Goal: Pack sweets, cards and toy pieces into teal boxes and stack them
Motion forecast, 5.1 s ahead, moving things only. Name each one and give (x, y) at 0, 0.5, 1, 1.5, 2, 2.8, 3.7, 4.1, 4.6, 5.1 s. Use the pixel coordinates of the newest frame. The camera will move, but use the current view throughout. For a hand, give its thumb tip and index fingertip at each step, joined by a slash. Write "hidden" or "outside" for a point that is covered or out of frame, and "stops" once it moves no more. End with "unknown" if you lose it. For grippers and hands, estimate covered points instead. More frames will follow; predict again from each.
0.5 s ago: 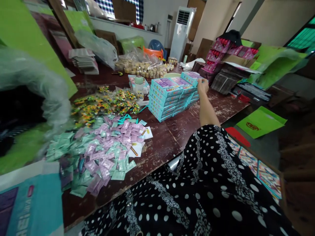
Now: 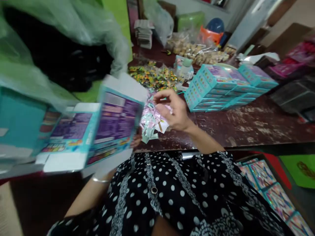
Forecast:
teal and purple box: (101, 141) (129, 144) (128, 125) (143, 139) (142, 145) (136, 141) (122, 161) stops
white card with striped picture: (174, 117) (174, 117) (174, 117) (174, 117) (174, 117) (174, 117) (173, 119) (174, 120) (177, 122) (176, 130)
right hand: (157, 104)/(153, 97) (145, 144)/(145, 142) (145, 105)/(142, 92) (146, 116)/(149, 120) (142, 127)/(142, 125) (147, 137)/(142, 117) (169, 120)/(169, 118) (175, 126)/(174, 121) (177, 147)/(177, 131) (175, 138)/(176, 125)

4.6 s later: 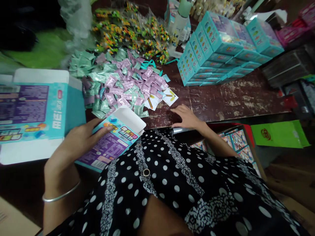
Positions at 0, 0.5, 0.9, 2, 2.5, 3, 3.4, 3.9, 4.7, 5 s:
teal and purple box: (111, 142) (109, 142) (107, 142) (107, 127) (117, 115) (114, 120) (114, 119) (111, 120) (96, 123) (70, 127)
white card with striped picture: (170, 97) (169, 106) (168, 120) (149, 78) hidden hidden hidden hidden hidden hidden
teal plastic tool: hidden hidden hidden hidden hidden hidden hidden hidden (122, 26) (120, 11)
bag of colourful toy bricks: hidden hidden hidden hidden hidden hidden hidden hidden (114, 33) (114, 19)
right hand: (170, 124)/(169, 108) (167, 114)/(168, 101) (171, 125)/(170, 124) (147, 74)/(146, 73) (126, 71)/(119, 70) unknown

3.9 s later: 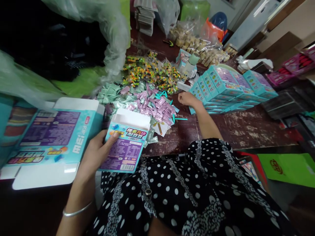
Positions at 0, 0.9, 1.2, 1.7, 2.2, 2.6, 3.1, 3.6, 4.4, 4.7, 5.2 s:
teal and purple box: (124, 146) (114, 152) (92, 155) (88, 155) (79, 155) (105, 145) (138, 144) (140, 147) stops
teal plastic tool: hidden (145, 68) (146, 61) (67, 49) (63, 54) (131, 52) (125, 101) (120, 117) (130, 115) hidden hidden
bag of colourful toy bricks: hidden (138, 72) (140, 65) (56, 61) (57, 68) (127, 76) (152, 109) (148, 117) (149, 121) hidden hidden
black grid plate: hidden hidden hidden (45, 58) (44, 63) (100, 70) (141, 112) (139, 118) (141, 122) (141, 120) (140, 116)
left hand: (118, 133)/(115, 138) (104, 137)/(97, 147) (74, 143)/(78, 149) (62, 145)/(74, 146) (52, 143)/(68, 146) (94, 130)/(90, 141) (133, 128)/(128, 133) (133, 131)/(133, 133) (134, 136)/(129, 133) (134, 137)/(130, 135) (131, 139)/(128, 139)
right hand: (181, 101)/(179, 101) (147, 75)/(148, 72) (148, 64)/(148, 63) (55, 65)/(70, 68) (51, 75)/(68, 69) (127, 80)/(135, 71) (145, 112)/(142, 102) (133, 118)/(131, 114) (141, 120)/(141, 119) (139, 133)/(138, 134) (150, 124)/(148, 123)

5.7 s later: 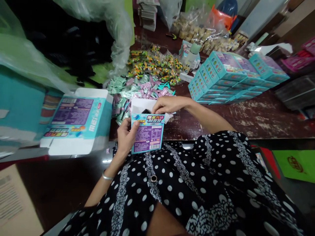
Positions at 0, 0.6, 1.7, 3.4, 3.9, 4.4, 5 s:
teal and purple box: (147, 131) (144, 128) (149, 136) (256, 63) (245, 64) stops
teal and purple box: (74, 118) (74, 118) (74, 118) (74, 118) (123, 125) (137, 135) (142, 119)
left hand: (139, 121)/(137, 122) (134, 120)/(123, 107) (144, 118)/(139, 116) unknown
right hand: (154, 114)/(153, 117) (154, 100)/(150, 98) (152, 120)/(149, 116) (264, 69)/(261, 68) (150, 103)/(146, 94) (151, 137)/(149, 133) (151, 103)/(145, 87)

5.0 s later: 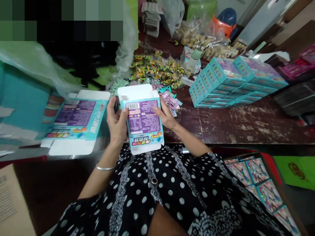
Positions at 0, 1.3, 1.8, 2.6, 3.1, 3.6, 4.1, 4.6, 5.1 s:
teal and purple box: (143, 121) (148, 134) (132, 115) (144, 139) (145, 142) (141, 140) (127, 135) (123, 131) (123, 134)
white card with striped picture: (165, 118) (165, 118) (165, 118) (165, 118) (165, 118) (165, 118) (165, 118) (164, 120) (171, 106)
left hand: (127, 107)/(119, 99) (139, 115)/(139, 114) (114, 110)/(110, 105) (86, 120)/(114, 121) (114, 142)/(119, 136) (141, 130)/(141, 122) (125, 121)/(121, 119) (120, 120)/(117, 119) (120, 123)/(117, 119)
right hand: (153, 105)/(148, 90) (150, 114)/(145, 117) (156, 129)/(152, 108) (160, 120)/(161, 119) (158, 123)/(159, 121) (158, 116)/(158, 119) (171, 106)/(171, 107) (165, 126)/(166, 120) (175, 105)/(174, 106)

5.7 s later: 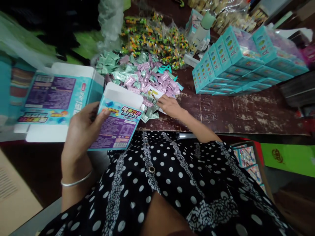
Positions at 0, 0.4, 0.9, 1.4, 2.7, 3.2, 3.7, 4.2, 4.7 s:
teal and purple box: (116, 122) (124, 119) (132, 113) (131, 115) (118, 116) (106, 112) (97, 116) (103, 113) (132, 114)
white card with striped picture: (154, 94) (156, 73) hidden hidden hidden hidden hidden hidden hidden
green sweet packet: (156, 105) (168, 78) hidden hidden hidden hidden hidden hidden hidden
teal plastic tool: hidden hidden hidden (173, 74) (145, 39) (113, 3) (62, 42) outside (135, 71)
bag of colourful toy bricks: hidden hidden hidden hidden (137, 42) (101, 12) (84, 61) (105, 29) (138, 81)
black grid plate: hidden hidden hidden hidden hidden hidden hidden (81, 22) (129, 78)
left hand: (109, 110)/(107, 106) (119, 105)/(118, 101) (125, 98)/(127, 96) (126, 100)/(125, 98) (105, 98)/(108, 97) (87, 100)/(93, 96) (72, 103)/(82, 100) (80, 94)/(91, 95) (121, 94)/(126, 94)
right hand: (159, 105)/(157, 108) (167, 80)/(169, 83) (158, 75)/(153, 72) (172, 80)/(174, 81) (149, 51)/(142, 42) (98, 25)/(111, 21) (63, 61)/(79, 58) (107, 30)/(107, 21) (127, 61)/(133, 58)

